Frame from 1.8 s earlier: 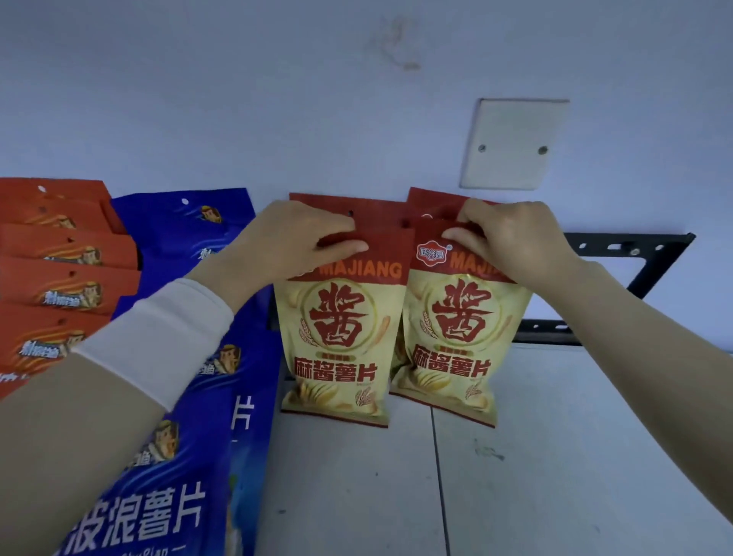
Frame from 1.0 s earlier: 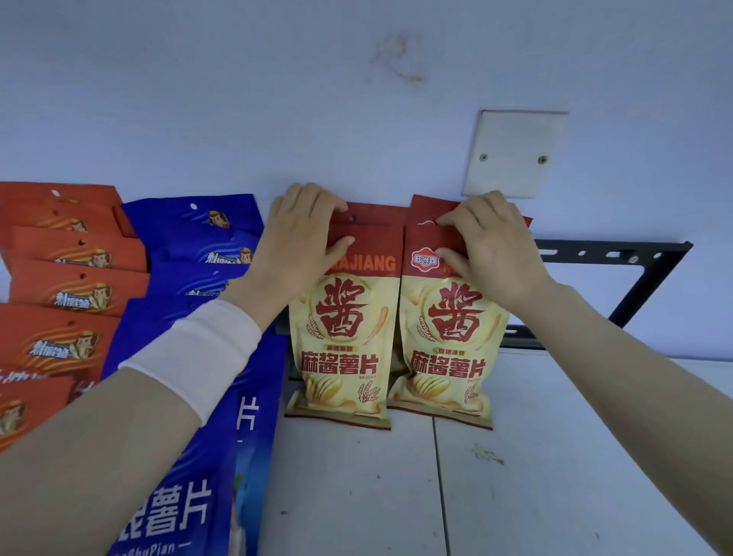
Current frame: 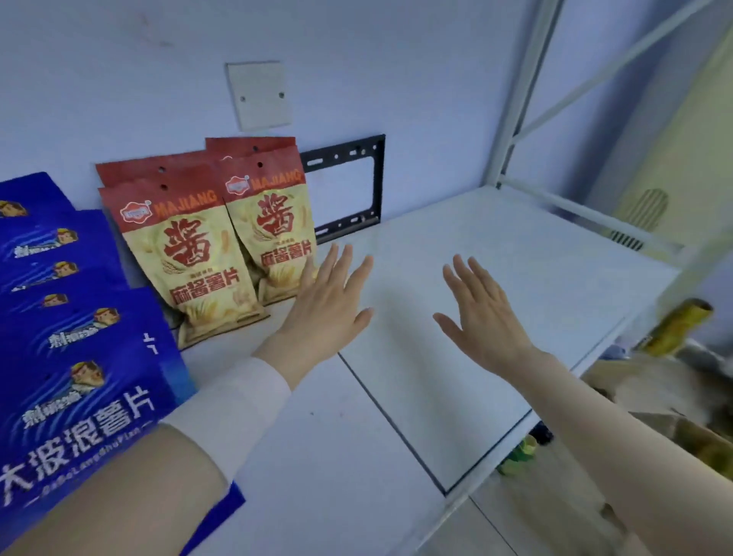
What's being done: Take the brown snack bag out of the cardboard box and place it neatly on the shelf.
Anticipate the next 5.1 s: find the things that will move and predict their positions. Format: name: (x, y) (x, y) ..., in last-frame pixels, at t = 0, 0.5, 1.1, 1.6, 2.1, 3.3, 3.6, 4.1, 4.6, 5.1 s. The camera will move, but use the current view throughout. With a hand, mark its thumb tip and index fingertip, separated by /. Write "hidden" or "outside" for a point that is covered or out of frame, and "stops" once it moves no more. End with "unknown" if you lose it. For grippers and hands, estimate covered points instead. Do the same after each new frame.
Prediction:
left hand: (372, 301)/(367, 248) outside outside outside outside outside outside outside outside outside
right hand: (438, 317)/(450, 271) outside outside outside outside outside outside outside outside outside

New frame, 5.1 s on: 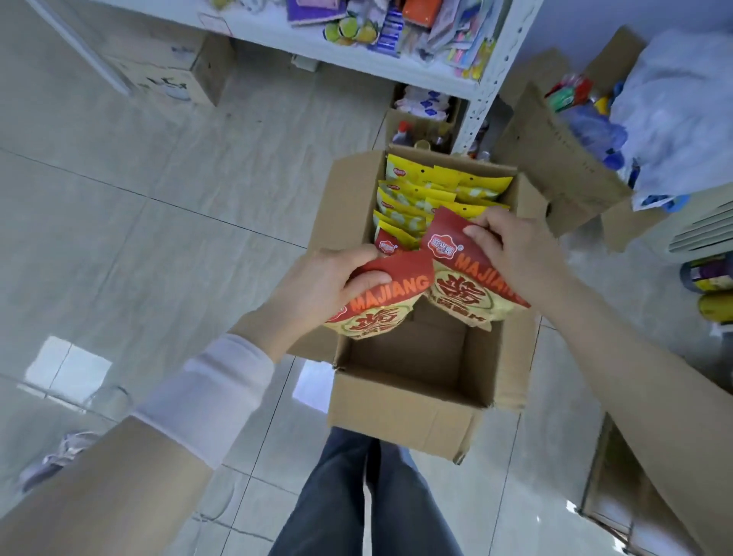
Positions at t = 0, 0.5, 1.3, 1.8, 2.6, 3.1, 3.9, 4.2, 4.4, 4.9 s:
brown Majiang chip bag: (376, 300) (98, 322) outside outside outside outside outside outside outside outside
brown Majiang chip bag: (470, 279) (288, 194) outside outside outside outside outside outside outside outside
left hand: (389, 269)/(376, 264) outside/(28, 273) outside outside outside outside outside outside outside outside
right hand: (463, 222)/(471, 228) (192, 57)/(231, 67) outside outside unknown

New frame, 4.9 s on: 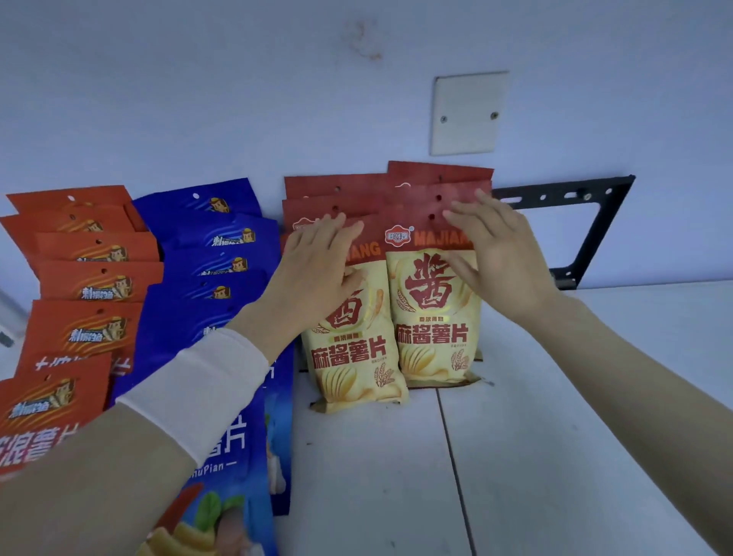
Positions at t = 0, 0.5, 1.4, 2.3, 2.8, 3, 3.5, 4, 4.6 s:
left hand: (363, 266)/(357, 216) (463, 430)/(472, 357) unknown
right hand: (443, 250)/(452, 217) (580, 497)/(621, 442) unknown

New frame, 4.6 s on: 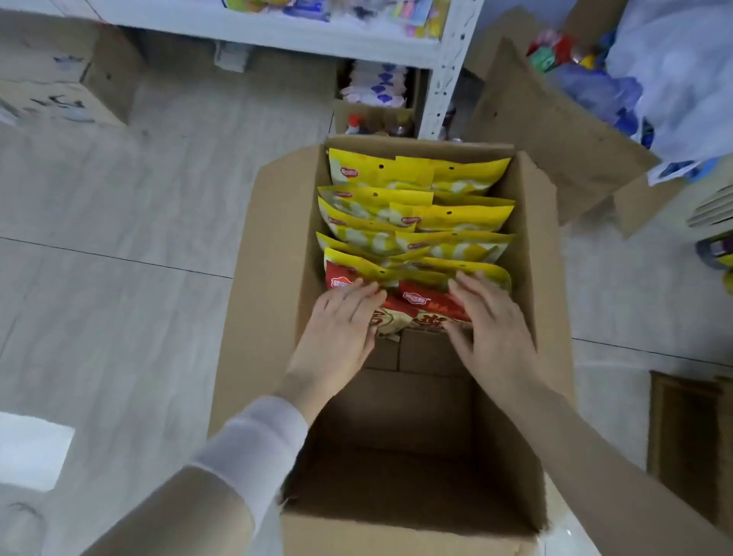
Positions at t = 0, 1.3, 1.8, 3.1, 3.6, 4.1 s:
brown Majiang chip bag: (364, 300) (361, 359) (85, 468) outside outside outside
brown Majiang chip bag: (435, 310) (497, 333) (332, 422) outside hidden hidden
left hand: (373, 326)/(378, 296) (348, 334)/(342, 317) outside unknown
right hand: (445, 324)/(454, 286) (518, 301)/(541, 307) (112, 382)/(268, 426) unknown

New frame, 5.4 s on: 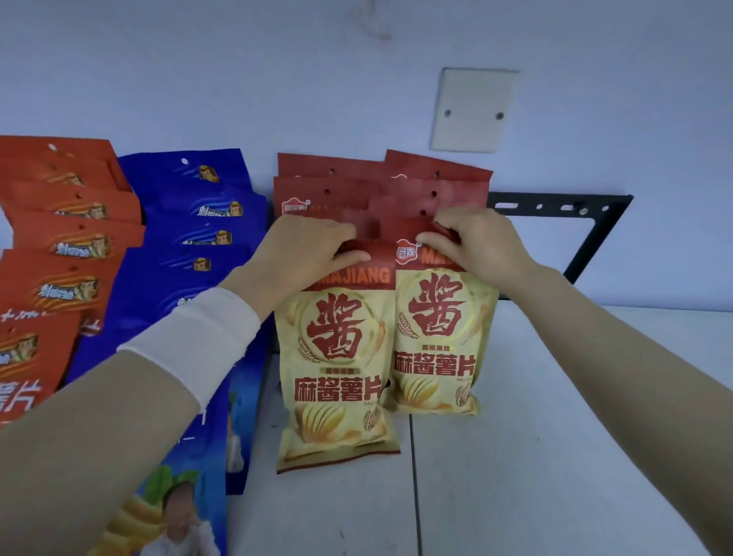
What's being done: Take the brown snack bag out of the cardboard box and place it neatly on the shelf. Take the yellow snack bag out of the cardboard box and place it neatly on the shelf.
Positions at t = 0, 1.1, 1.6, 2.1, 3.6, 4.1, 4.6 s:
left hand: (371, 250)/(341, 242) (348, 288)/(344, 250) (430, 420)/(444, 350) outside unknown
right hand: (416, 237)/(452, 241) (432, 284)/(450, 243) (491, 468)/(533, 421) unknown

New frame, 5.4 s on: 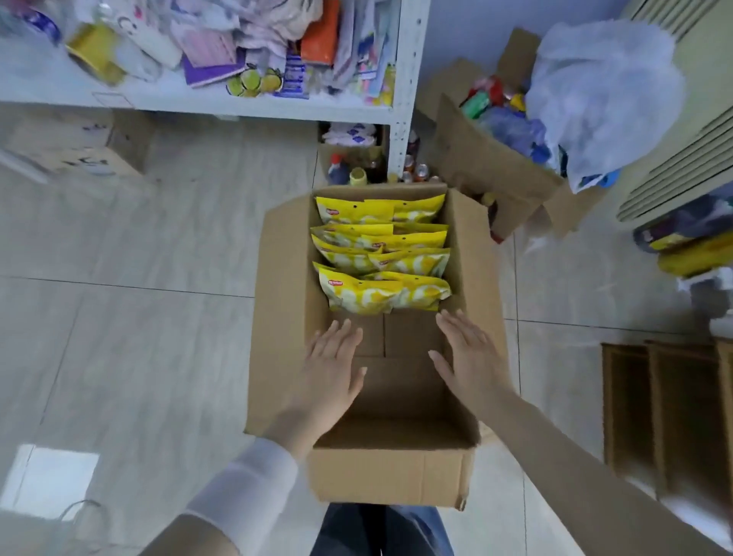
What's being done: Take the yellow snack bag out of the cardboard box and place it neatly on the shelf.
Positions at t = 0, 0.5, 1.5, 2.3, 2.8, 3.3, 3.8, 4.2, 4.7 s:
yellow cheese snack bag: (359, 292) (371, 292) (366, 299) (351, 309) (210, 365) outside outside outside hidden
yellow cheese snack bag: (417, 291) (412, 286) (406, 281) (417, 279) (365, 283) (29, 298) outside outside outside
left hand: (363, 358)/(358, 329) (360, 278)/(363, 267) (366, 281)/(356, 276) (364, 282)/(357, 277) (202, 302)/(203, 315) outside outside unknown
right hand: (433, 357)/(442, 323) (413, 274)/(420, 272) (405, 262)/(413, 260) (416, 256)/(427, 249) (349, 221)/(377, 208) outside/(30, 208) outside outside unknown

